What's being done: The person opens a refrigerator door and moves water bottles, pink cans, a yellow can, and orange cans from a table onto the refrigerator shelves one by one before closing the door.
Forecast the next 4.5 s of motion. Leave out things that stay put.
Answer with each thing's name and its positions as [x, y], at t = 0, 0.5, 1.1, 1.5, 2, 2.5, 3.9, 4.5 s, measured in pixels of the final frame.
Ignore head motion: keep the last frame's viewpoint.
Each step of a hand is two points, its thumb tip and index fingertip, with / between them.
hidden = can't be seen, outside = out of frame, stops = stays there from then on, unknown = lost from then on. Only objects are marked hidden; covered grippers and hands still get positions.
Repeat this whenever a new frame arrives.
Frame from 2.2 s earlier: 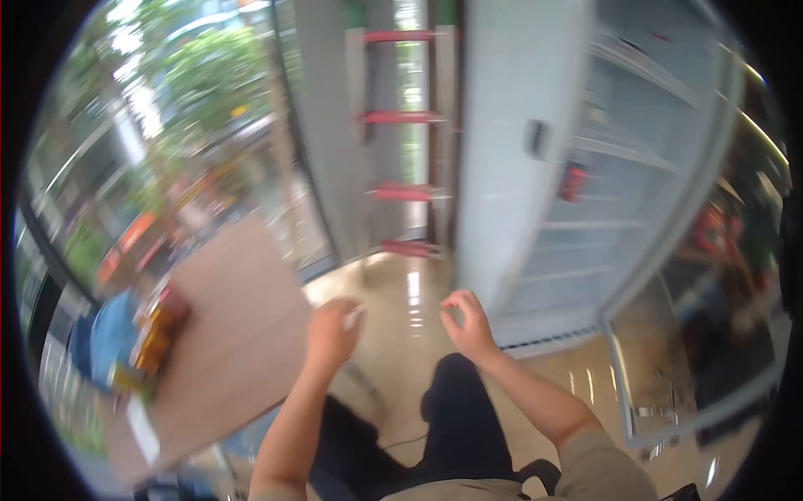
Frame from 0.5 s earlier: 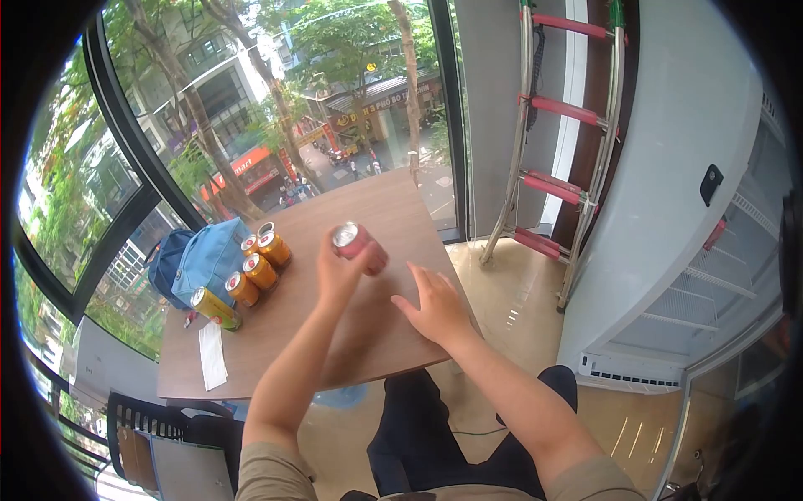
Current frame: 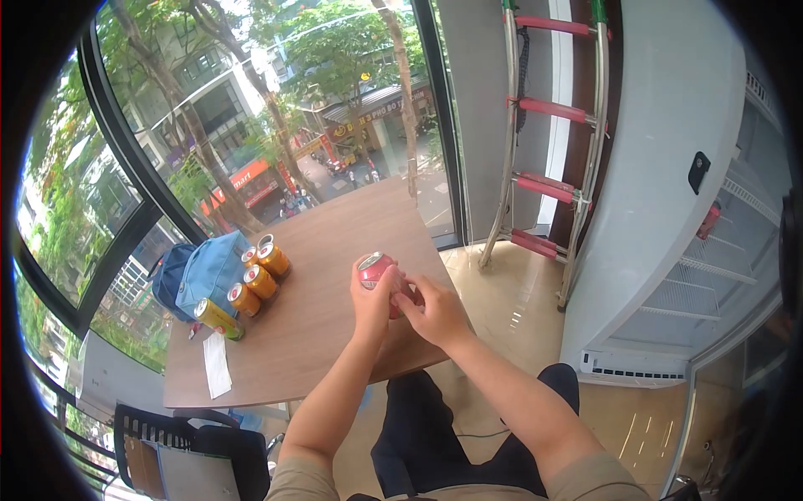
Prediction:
pink can: [383, 281] [455, 306] [626, 376] [692, 330] [727, 238] [714, 230] [709, 224] [707, 226]
left hand: [392, 267]/[378, 253] [474, 309]/[452, 278] [617, 400]/[626, 340] [534, 323]/[538, 298] [528, 327]/[524, 297] [525, 318]/[515, 295] [521, 314]/[516, 293] [520, 301]/[516, 290]
right hand: [399, 295]/[406, 281] [469, 340]/[483, 311] [589, 387]/[624, 355] [678, 331]/[698, 315] [717, 233]/[730, 231] [704, 227]/[719, 231] [704, 245]/[716, 240] [616, 324]/[640, 302]

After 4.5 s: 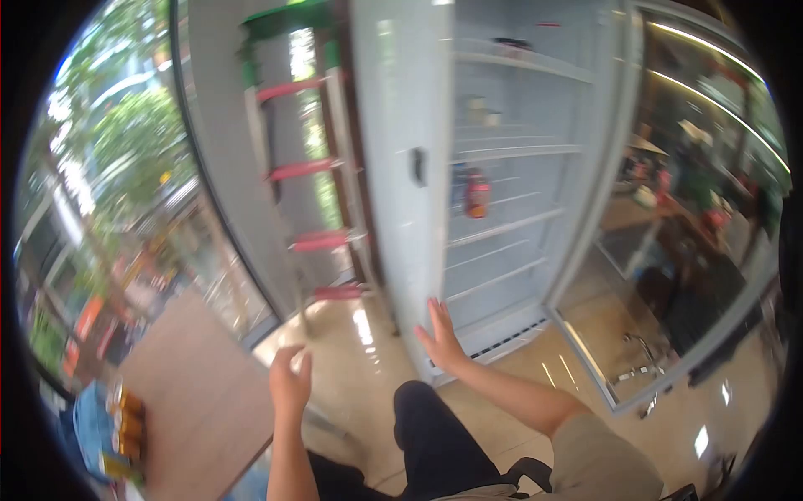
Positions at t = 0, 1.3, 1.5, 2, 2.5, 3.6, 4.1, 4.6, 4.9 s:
tall yellow-green can: [120, 468] [111, 470] [113, 470] [154, 485] [242, 486] [443, 371] [508, 260] [478, 197] [469, 199]
left hand: [308, 356]/[301, 349] [121, 457]/[108, 469] [122, 459]/[111, 472] [150, 482]/[155, 472] [260, 488]/[281, 459] [436, 397]/[403, 365] [323, 379]/[311, 357] [306, 382]/[297, 369] [306, 381]/[296, 368]
right hand: [415, 329]/[430, 299] [218, 421]/[210, 389] [218, 422]/[211, 389] [221, 420]/[219, 398] [285, 438]/[261, 427] [415, 402]/[427, 367] [493, 262]/[503, 248] [467, 204]/[486, 187] [458, 208]/[478, 190]

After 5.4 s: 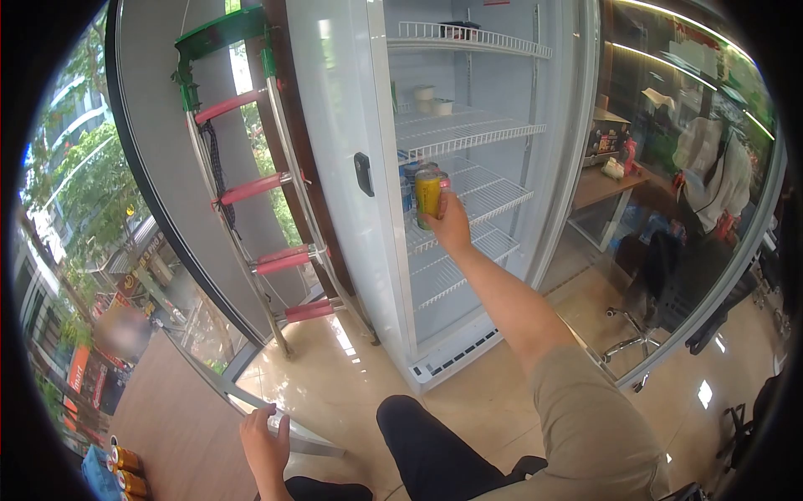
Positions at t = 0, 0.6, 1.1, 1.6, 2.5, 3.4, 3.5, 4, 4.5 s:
orange can: outside outside outside outside outside [492, 220] [489, 199] [464, 189] [448, 179]
left hand: [285, 421]/[272, 409] [285, 421]/[267, 403] [204, 472]/[198, 462] unknown
right hand: [423, 215]/[439, 199] [351, 314]/[355, 309] [250, 482]/[236, 463] [219, 479]/[204, 447] [224, 498]/[214, 483] [481, 226]/[502, 203] [477, 205]/[500, 184] [455, 194]/[468, 177] [450, 191]/[460, 176]

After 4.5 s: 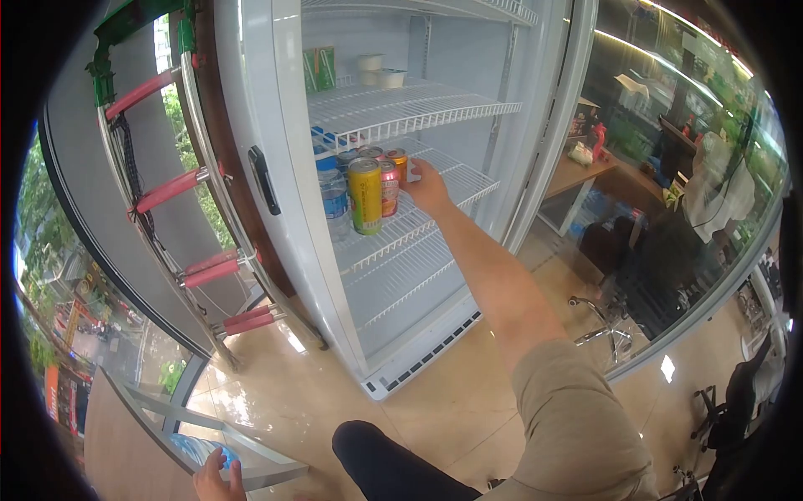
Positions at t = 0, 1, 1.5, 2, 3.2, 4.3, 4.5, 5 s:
orange can: hidden hidden hidden hidden outside outside outside [211, 468]
left hand: [234, 461]/[219, 449] [221, 474]/[211, 463] unknown
right hand: [399, 182]/[411, 163] [323, 443]/[314, 417] outside outside outside outside outside/[166, 495] [206, 485]/[217, 449]

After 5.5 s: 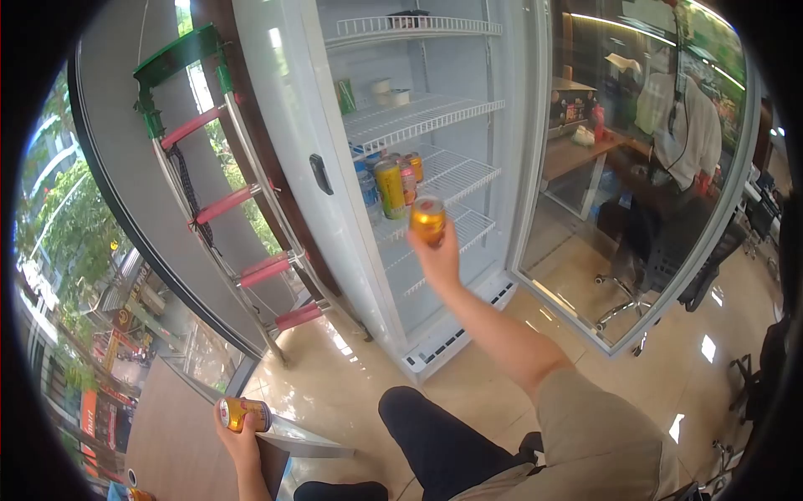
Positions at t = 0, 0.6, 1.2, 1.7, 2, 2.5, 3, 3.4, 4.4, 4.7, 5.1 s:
orange can: [428, 220] [436, 179] [427, 175] [421, 170] [421, 170] [421, 170] [421, 170] [421, 170] [421, 170] hidden hidden
orange can: [245, 415] [247, 413] [245, 413] [246, 413] [247, 413] [316, 434] [419, 413] [458, 211] [435, 175] [427, 176] [427, 178]
left hand: [249, 416]/[227, 397] [250, 413]/[228, 400] [247, 410]/[227, 399] [247, 412]/[227, 399] [249, 412]/[228, 400] [342, 436]/[298, 419] [426, 437]/[384, 408] [291, 412]/[276, 396] [290, 410]/[279, 402] stops
right hand: [408, 234]/[428, 221] [425, 189]/[444, 176] [420, 189]/[436, 171] [428, 183]/[433, 175] [433, 196]/[437, 198] [391, 394]/[380, 351] [418, 432]/[416, 388] [444, 221]/[466, 198] [426, 185]/[442, 165] [423, 185]/[441, 175] [430, 193]/[436, 188]

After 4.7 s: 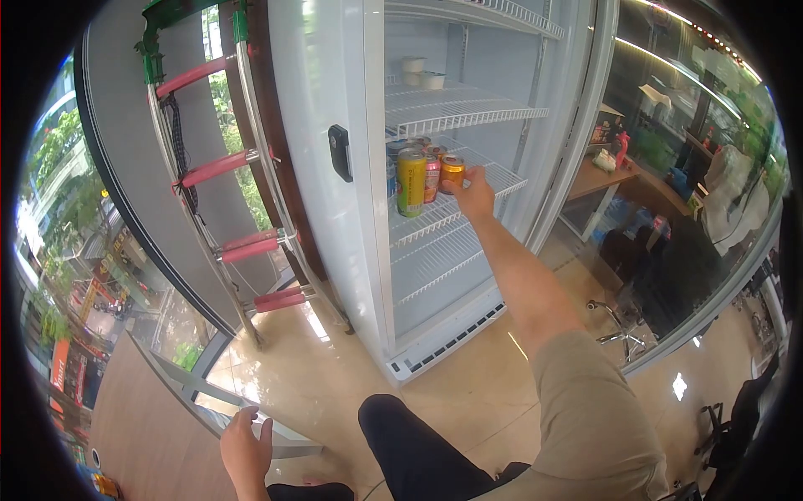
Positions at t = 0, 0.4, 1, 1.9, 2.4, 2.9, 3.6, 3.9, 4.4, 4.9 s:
orange can: hidden hidden hidden hidden hidden outside outside [362, 469] [478, 271] [490, 170]
left hand: [268, 424]/[254, 413] [268, 425]/[255, 419] [236, 424]/[240, 418] unknown
right hand: [446, 183]/[467, 176] [452, 195]/[458, 189] [313, 438]/[300, 404] [185, 482]/[165, 444] [183, 479]/[167, 441] [186, 478]/[171, 442] outside [353, 498]/[353, 447] [466, 278]/[476, 254] [474, 173]/[494, 163]

